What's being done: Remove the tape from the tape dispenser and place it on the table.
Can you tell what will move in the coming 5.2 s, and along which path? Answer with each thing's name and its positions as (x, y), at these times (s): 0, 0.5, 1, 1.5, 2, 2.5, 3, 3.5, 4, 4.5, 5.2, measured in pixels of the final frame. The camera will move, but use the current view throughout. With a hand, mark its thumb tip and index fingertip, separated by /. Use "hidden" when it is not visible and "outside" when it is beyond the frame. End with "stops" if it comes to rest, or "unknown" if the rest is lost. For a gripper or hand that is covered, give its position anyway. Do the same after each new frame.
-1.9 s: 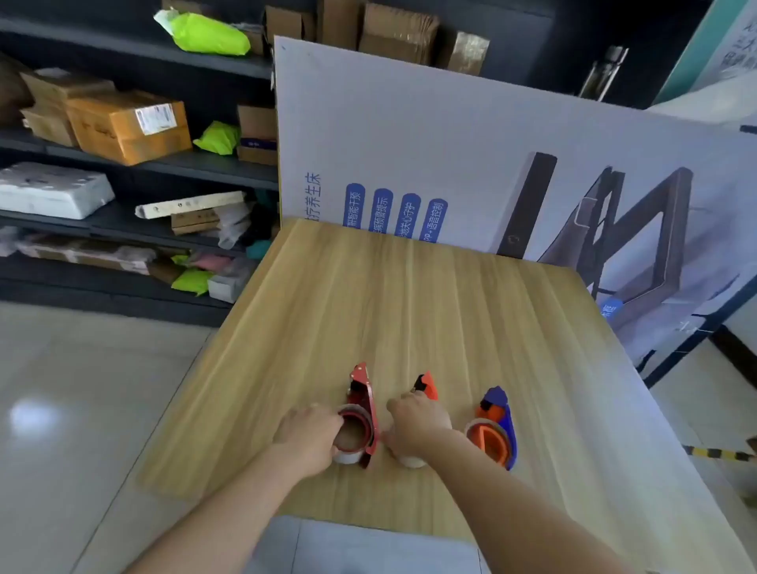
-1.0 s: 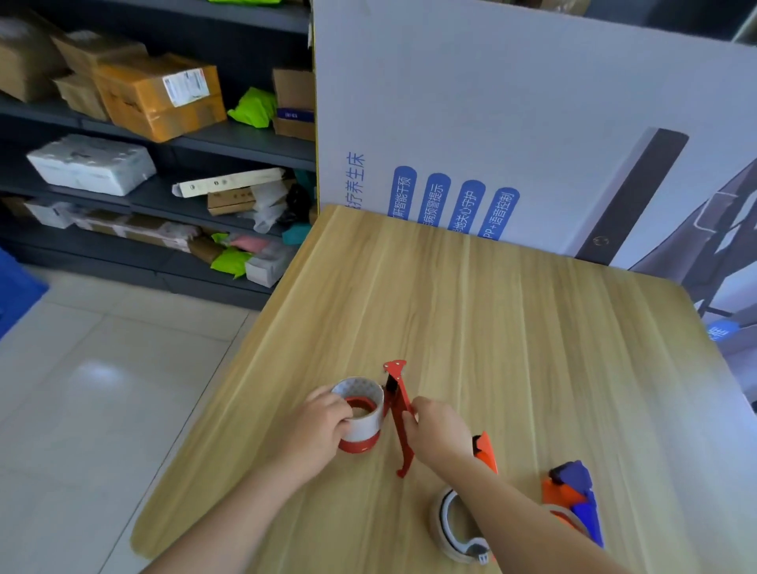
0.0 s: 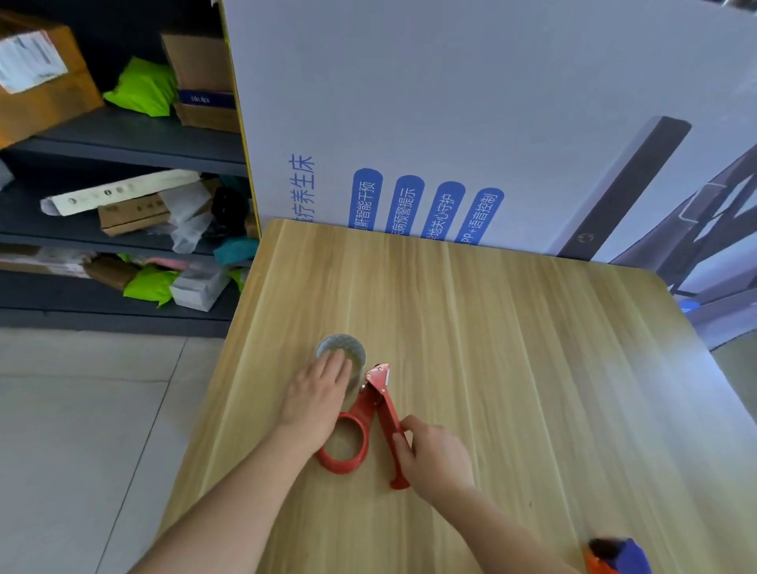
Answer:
red tape dispenser: (369, 408) (369, 419) (392, 550) outside outside stops
orange and grey tape dispenser: (520, 560) (520, 560) (520, 560) (520, 560) outside (512, 539) (531, 475) (531, 428) (515, 414) (528, 396) (550, 401)
tan tape roll with pale core: outside outside outside outside outside (497, 565) (499, 498) (500, 458) (484, 449) (484, 424) (504, 415)
left hand: (319, 417)/(337, 372) (332, 398)/(339, 391) (352, 565)/outside outside outside outside/(516, 544) outside/(589, 515) (628, 551)/(615, 484) (610, 559)/(578, 458) (586, 523)/(561, 448) (606, 488)/(595, 451)
right hand: (397, 429)/(397, 431) (398, 437)/(400, 439) outside/(419, 566) outside outside outside (609, 546)/(589, 542) (604, 500)/(585, 471) (582, 493)/(561, 459) (581, 466)/(565, 449) (600, 429)/(577, 440)

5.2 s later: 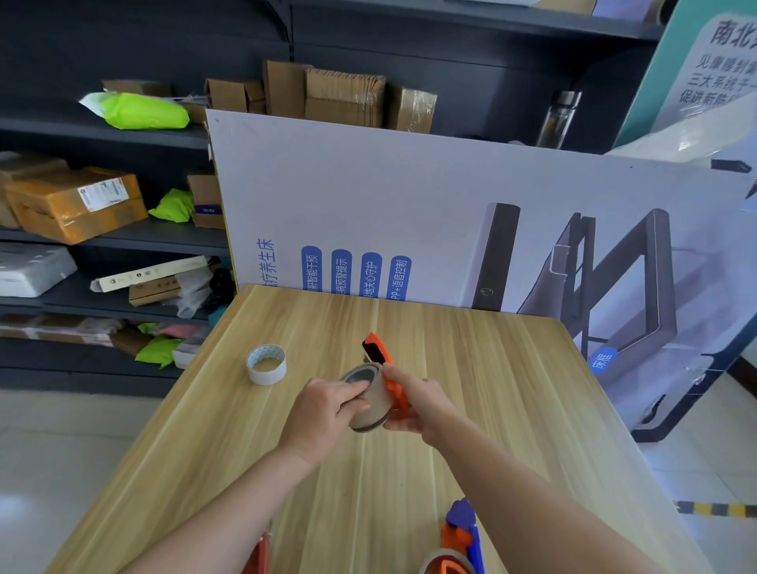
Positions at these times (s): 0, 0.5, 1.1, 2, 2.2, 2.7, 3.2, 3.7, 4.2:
orange and grey tape dispenser: (388, 379) (371, 368) (380, 336) (394, 337) (395, 333) (385, 371) (382, 417) (364, 416) (359, 406)
tan tape roll with pale core: (367, 398) (356, 383) (363, 354) (371, 355) (368, 347) (375, 380) (324, 384) (320, 391) (337, 371)
left hand: (368, 397)/(371, 380) (349, 365)/(348, 358) (357, 334)/(354, 329) (367, 354)/(377, 349) (363, 311)/(363, 324) (398, 406)/(373, 346) (347, 395)/(312, 360) (333, 396)/(327, 396) (342, 381)/(334, 359)
right hand: (379, 369)/(387, 393) (374, 364)/(369, 377) (378, 345)/(375, 352) (378, 329)/(376, 336) (386, 321)/(379, 332) (407, 363)/(398, 359) (430, 412)/(422, 408) (402, 408)/(395, 403) (384, 408)/(383, 402)

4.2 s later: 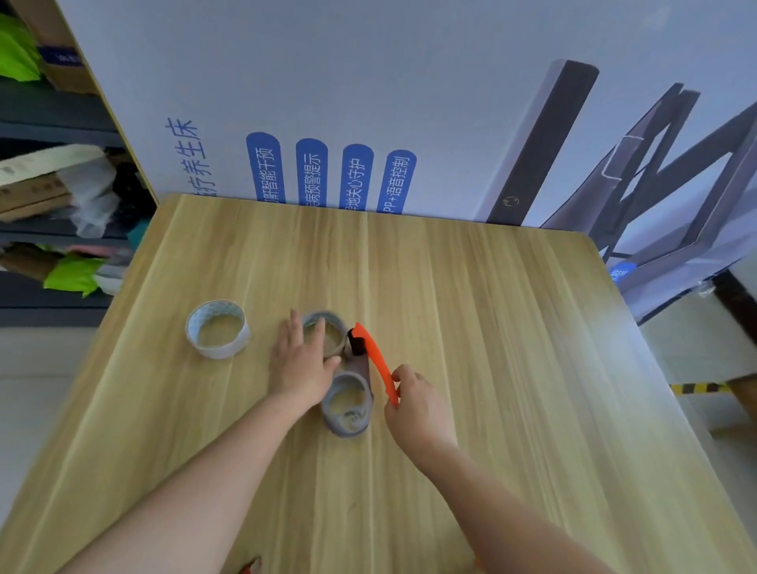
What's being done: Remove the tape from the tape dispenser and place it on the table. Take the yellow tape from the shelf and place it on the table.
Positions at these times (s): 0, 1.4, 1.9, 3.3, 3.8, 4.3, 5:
orange and grey tape dispenser: (358, 379) outside stops
blue and orange tape dispenser: hidden outside outside (485, 395) (502, 452) outside outside
tan tape roll with red core: hidden outside outside (437, 329) (433, 335) stops
left hand: (334, 351)/(318, 317) outside/(486, 573) outside/(511, 538) (433, 348)/(432, 352) (476, 430)/(472, 438) (494, 573)/(492, 553) outside
right hand: (398, 393)/(394, 381) outside/(529, 559) outside (515, 402)/(508, 407) (526, 448)/(523, 457) outside outside

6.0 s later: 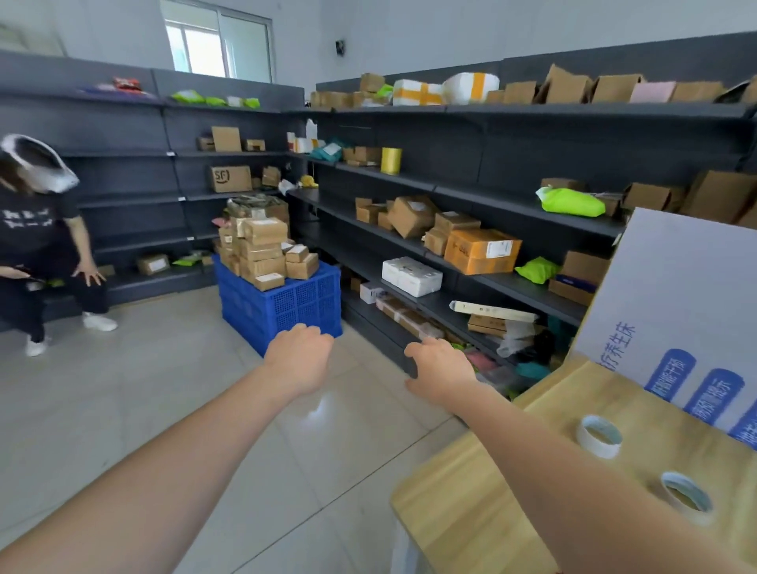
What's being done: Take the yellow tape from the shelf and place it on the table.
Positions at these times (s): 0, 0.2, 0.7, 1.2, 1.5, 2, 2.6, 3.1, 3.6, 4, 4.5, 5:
left hand: (318, 354)/(319, 352) (314, 320)/(309, 320) (302, 258)/(297, 249) (266, 209)/(267, 198) (274, 197)/(274, 185) (311, 178)/(312, 166) (328, 167)/(329, 159) (348, 162)/(349, 155) (373, 158)/(373, 153) (382, 146)/(385, 153) (386, 146)/(390, 153) (376, 139)/(390, 151)
right hand: (408, 375)/(410, 352) (392, 338)/(394, 317) (350, 264)/(353, 248) (310, 214)/(316, 194) (316, 202)/(322, 182) (345, 183)/(350, 170) (355, 171)/(359, 160) (367, 165)/(374, 157) (383, 155)/(392, 152) (394, 144)/(401, 156) (397, 148)/(395, 154) (394, 147)/(390, 151)

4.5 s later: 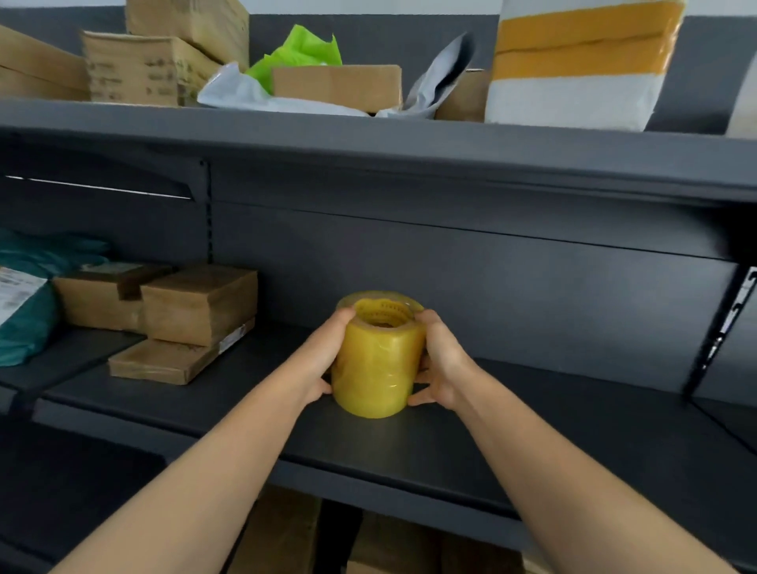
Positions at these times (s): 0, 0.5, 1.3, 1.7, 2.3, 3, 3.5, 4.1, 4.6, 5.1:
stack of yellow tape rolls: (377, 355) (395, 364) (386, 408) (396, 413) (688, 567) hidden hidden hidden hidden hidden
left hand: (353, 303)/(351, 316) (348, 305)/(386, 327) (383, 407)/(372, 327) (400, 404)/(378, 333) outside/(603, 412) unknown
right hand: (416, 311)/(393, 331) (436, 325)/(404, 338) (390, 390)/(414, 340) (405, 402)/(424, 349) outside/(730, 471) unknown

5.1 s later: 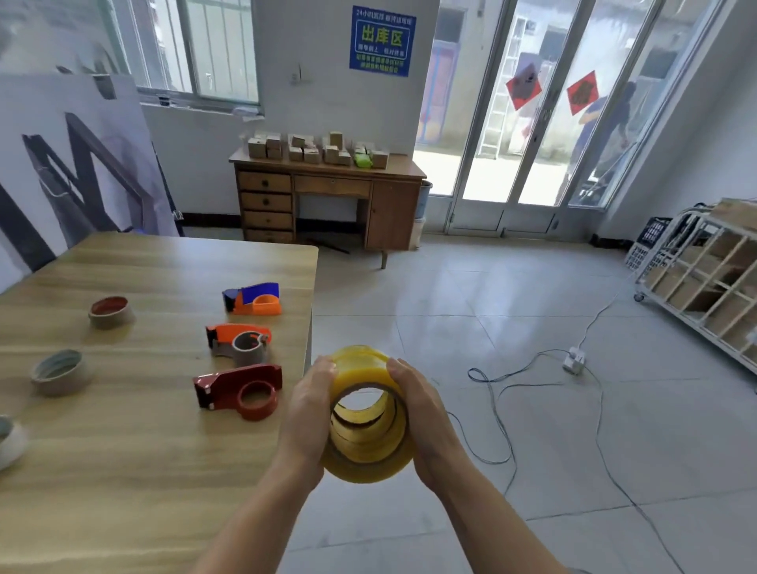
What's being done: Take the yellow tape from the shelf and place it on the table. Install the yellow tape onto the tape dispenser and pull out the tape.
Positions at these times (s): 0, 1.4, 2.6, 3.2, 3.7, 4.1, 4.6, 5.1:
stack of yellow tape rolls: (363, 414) (340, 223) (260, 227) (266, 225) stops
yellow tape roll: hidden hidden hidden (253, 238) (243, 211) (242, 184) (247, 188) (256, 177)
left hand: (333, 355)/(357, 366) (315, 223)/(323, 233) (232, 233)/(238, 248) (244, 231)/(234, 233) (231, 216)/(228, 218) (216, 153)/(205, 181) (219, 164)/(221, 182) (255, 156)/(217, 163)
right hand: (386, 361)/(370, 374) (328, 217)/(328, 229) (241, 218)/(247, 246) (238, 223)/(235, 232) (256, 201)/(251, 200) (236, 163)/(235, 187) (248, 174)/(240, 180) (256, 168)/(242, 168)

